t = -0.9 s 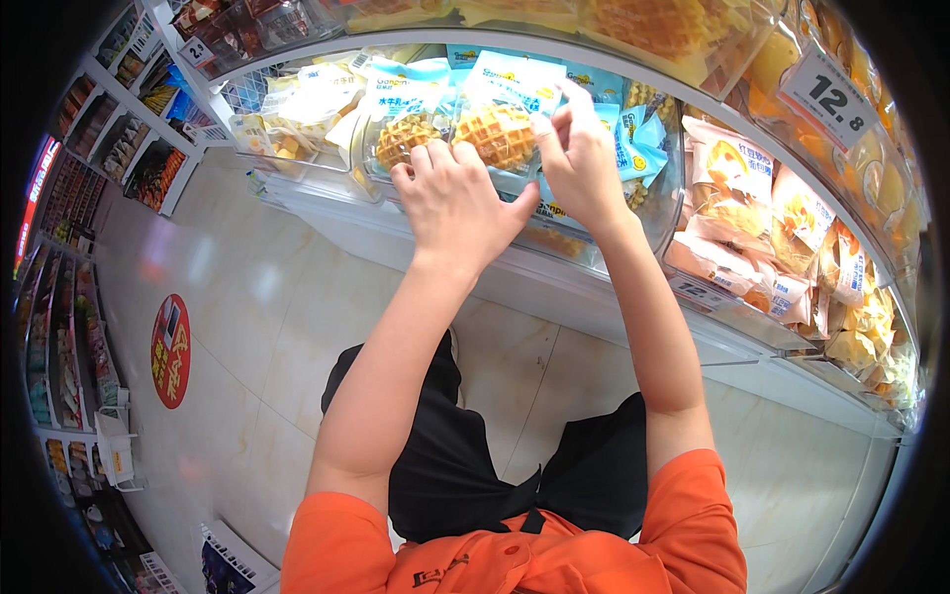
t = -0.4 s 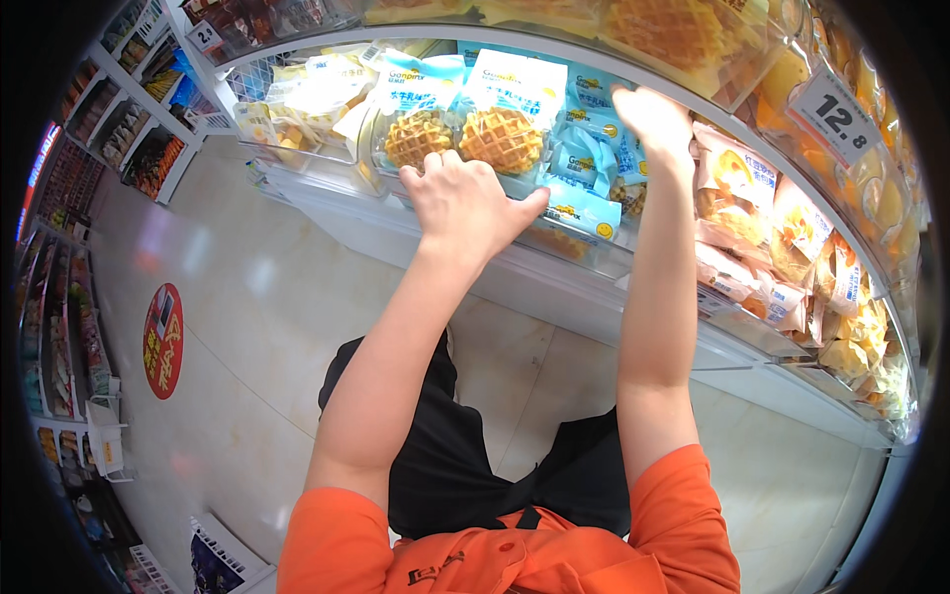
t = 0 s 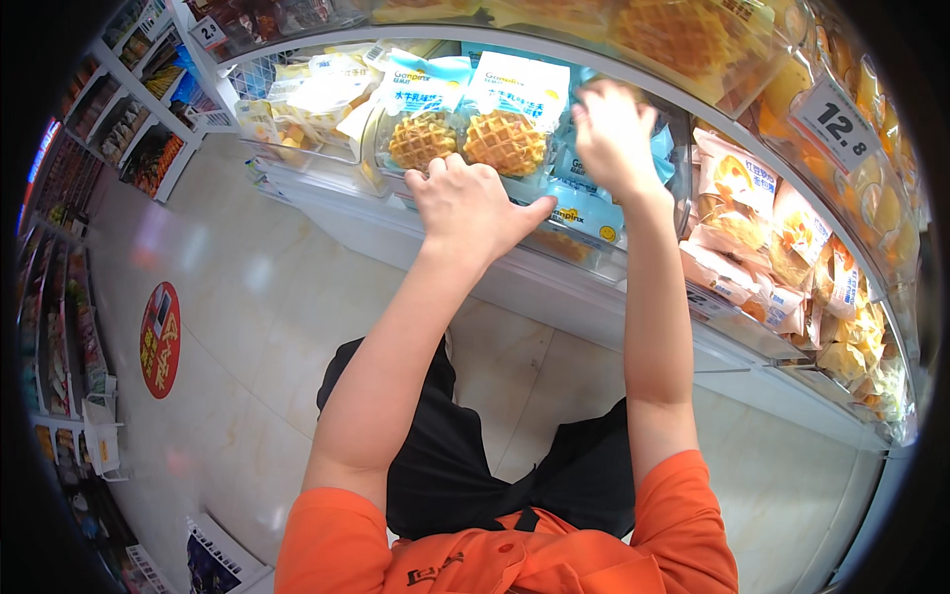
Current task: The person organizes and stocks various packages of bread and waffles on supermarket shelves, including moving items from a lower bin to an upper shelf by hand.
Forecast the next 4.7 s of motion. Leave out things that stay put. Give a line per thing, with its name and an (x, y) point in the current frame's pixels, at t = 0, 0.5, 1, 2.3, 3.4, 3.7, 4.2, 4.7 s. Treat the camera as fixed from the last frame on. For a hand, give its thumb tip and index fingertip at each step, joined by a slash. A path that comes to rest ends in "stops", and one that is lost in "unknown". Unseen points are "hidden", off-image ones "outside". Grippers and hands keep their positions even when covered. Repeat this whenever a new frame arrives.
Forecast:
blue and white waffle packet: (620, 134) (609, 113) (612, 116) (604, 150) (618, 159) (609, 153) (607, 146) (614, 144)
left hand: (545, 205)/(475, 191) (543, 205)/(477, 191) (549, 204)/(476, 191) (545, 210)/(474, 193) (598, 124)/(570, 115) (560, 101)/(549, 96) (540, 173)/(537, 113) (546, 188)/(598, 126)
right hand: (576, 113)/(582, 97) (575, 136)/(597, 90) (614, 103)/(619, 92) (583, 185)/(634, 150) (603, 176)/(638, 143) (630, 161)/(654, 140) (597, 168)/(608, 151) (569, 191)/(575, 150)

